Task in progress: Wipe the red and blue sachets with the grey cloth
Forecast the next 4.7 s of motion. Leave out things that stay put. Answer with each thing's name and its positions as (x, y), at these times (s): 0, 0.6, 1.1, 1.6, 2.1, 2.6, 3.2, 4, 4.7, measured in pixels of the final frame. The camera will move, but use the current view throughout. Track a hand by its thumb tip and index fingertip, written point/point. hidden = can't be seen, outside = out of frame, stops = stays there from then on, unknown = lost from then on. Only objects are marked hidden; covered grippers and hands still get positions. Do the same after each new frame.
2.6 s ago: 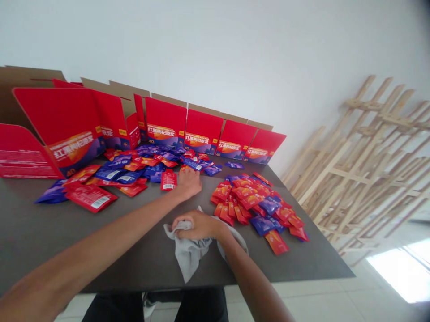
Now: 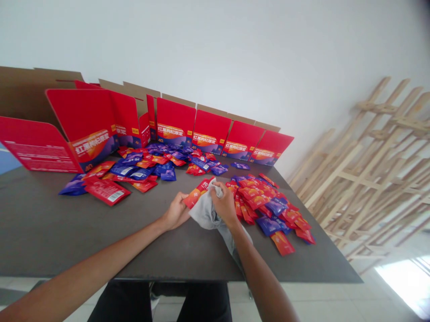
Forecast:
grey cloth: (205, 212) (204, 213) (201, 217) (199, 225) (199, 224) (200, 220) (199, 220) (198, 247) (198, 247)
red sachet: (197, 194) (196, 194) (196, 193) (196, 192) (186, 193) (193, 198) (193, 198) (248, 187) (247, 187)
left hand: (193, 197)/(201, 199) (191, 196)/(203, 197) (190, 194)/(202, 195) (189, 193)/(201, 192) (191, 191)/(193, 187) (195, 193)/(207, 195) (196, 195)/(206, 195) (252, 193)/(244, 180) (237, 193)/(238, 182)
right hand: (212, 189)/(211, 188) (212, 189)/(210, 188) (206, 194)/(203, 193) (199, 201)/(196, 201) (201, 200)/(200, 199) (203, 197)/(200, 194) (202, 195)/(199, 193) (185, 224)/(185, 216) (186, 228)/(184, 221)

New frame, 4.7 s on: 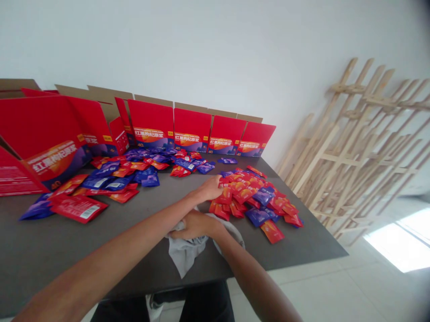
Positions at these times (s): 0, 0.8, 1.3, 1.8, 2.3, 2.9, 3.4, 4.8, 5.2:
grey cloth: (186, 251) (187, 248) (186, 248) (182, 227) (186, 230) (184, 232) (186, 225) (182, 241) (182, 231)
blue sachet: (150, 180) (150, 178) (156, 189) (171, 193) (175, 202) (174, 201) (175, 199) (177, 197) (175, 202)
left hand: (224, 189)/(224, 179) (164, 185)/(156, 179) (164, 200)/(158, 195) (166, 195)/(173, 184) (172, 204)/(186, 195) (171, 203)/(185, 194) (170, 203)/(184, 193) (174, 200)/(181, 187) (175, 201)/(183, 189)
right hand: (172, 235)/(168, 227) (171, 236)/(165, 233) (172, 235)/(166, 234) (182, 203)/(179, 200) (184, 206)/(181, 204) (181, 209)/(178, 207) (187, 201)/(185, 199) (174, 218)/(169, 216) (181, 207)/(178, 206)

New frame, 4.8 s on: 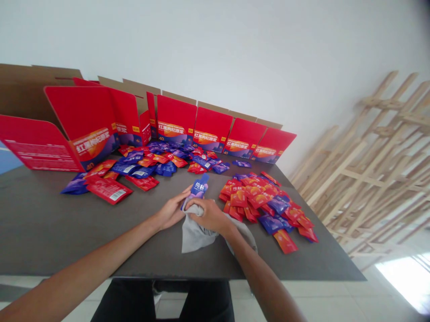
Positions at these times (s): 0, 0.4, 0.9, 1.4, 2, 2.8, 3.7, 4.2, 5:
grey cloth: (198, 234) (199, 225) (202, 216) (198, 241) (198, 244) (199, 243) (195, 232) (196, 233) (198, 225)
blue sachet: (197, 191) (194, 196) (194, 198) (204, 184) (221, 194) (220, 194) (220, 194) (220, 194) hidden
red sachet: (143, 182) (143, 182) (143, 182) (143, 182) (143, 182) (144, 181) (189, 201) (188, 199) (195, 195)
left hand: (193, 194)/(199, 183) (194, 195)/(201, 185) (195, 197)/(203, 188) (207, 183)/(203, 170) (221, 184)/(222, 181) (147, 184)/(152, 183) (195, 188)/(195, 188) (192, 186)/(196, 186) (196, 193)/(211, 197)
right hand: (192, 211)/(188, 209) (199, 202)/(196, 201) (206, 194)/(203, 192) (189, 225)/(179, 223) (189, 227)/(180, 224) (187, 227)/(182, 226) (193, 209)/(189, 205) (193, 210)/(189, 208) (199, 199)/(198, 197)

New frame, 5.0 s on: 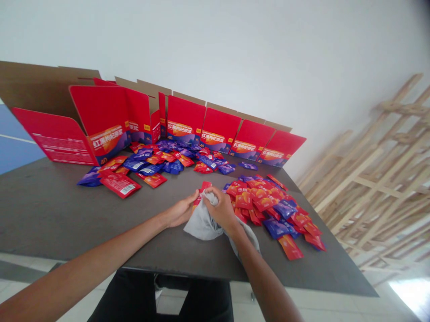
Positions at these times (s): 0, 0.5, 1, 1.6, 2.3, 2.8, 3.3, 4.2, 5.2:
grey cloth: (202, 224) (203, 220) (201, 226) (201, 227) (199, 226) (202, 245) (205, 257) hidden (204, 255)
red sachet: (201, 194) (201, 194) (194, 195) (195, 203) (194, 204) (195, 200) (197, 190) (269, 194) hidden
left hand: (201, 191)/(216, 196) (201, 190)/(215, 195) (194, 183)/(203, 186) (199, 189)/(215, 194) (198, 189)/(213, 193) (195, 185)/(211, 189) (210, 188)/(200, 177) (273, 209)/(275, 192) (168, 196)/(165, 187)
right hand: (205, 198)/(203, 196) (207, 196)/(206, 193) (201, 202)/(199, 199) (202, 201)/(201, 198) (202, 201)/(200, 198) (189, 224)/(186, 222) (187, 244)/(181, 241) unknown

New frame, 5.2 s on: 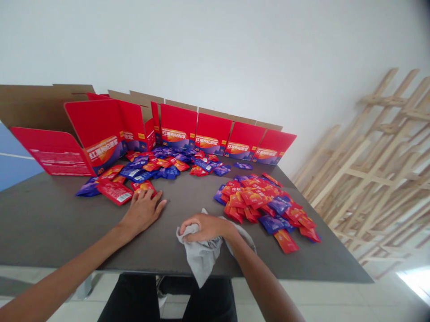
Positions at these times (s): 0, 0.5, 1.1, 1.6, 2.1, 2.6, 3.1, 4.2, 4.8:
grey cloth: (202, 254) (196, 245) (202, 223) (205, 218) (199, 223) (196, 232) (204, 221) (204, 218) (198, 241)
red sachet: (145, 189) (172, 198) (199, 197) (197, 208) (195, 202) (193, 196) (194, 196) (199, 199) (211, 182)
left hand: (164, 201)/(162, 193) (175, 203)/(167, 187) (200, 193)/(207, 199) (202, 201)/(211, 197) (199, 197)/(207, 196) (193, 191)/(202, 188) (198, 193)/(200, 186) (202, 197)/(208, 192) (212, 175)/(216, 177)
right hand: (183, 243)/(179, 239) (186, 223)/(183, 221) (204, 199)/(203, 196) (214, 195)/(212, 191) (204, 202)/(202, 199) (196, 211)/(192, 209) (210, 198)/(209, 196) (210, 196)/(208, 193) (190, 225)/(185, 223)

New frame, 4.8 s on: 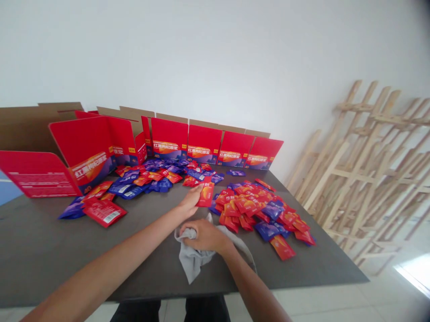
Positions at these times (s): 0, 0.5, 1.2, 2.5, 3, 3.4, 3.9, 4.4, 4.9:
grey cloth: (193, 258) (193, 258) (193, 258) (188, 241) (185, 256) (183, 257) (192, 239) (187, 237) (188, 241)
red sachet: (205, 193) (245, 196) hidden hidden hidden hidden hidden hidden hidden
red sachet: (105, 212) (105, 212) (105, 212) (173, 231) (180, 229) (184, 208) (181, 212) (175, 214) (177, 231)
left hand: (206, 185)/(210, 188) (249, 201)/(247, 190) (198, 193)/(200, 188) (171, 230)/(172, 215) (176, 228)/(183, 219) (180, 213)/(189, 209) (180, 209)/(187, 204) (178, 209)/(184, 210) (180, 209)/(197, 209)

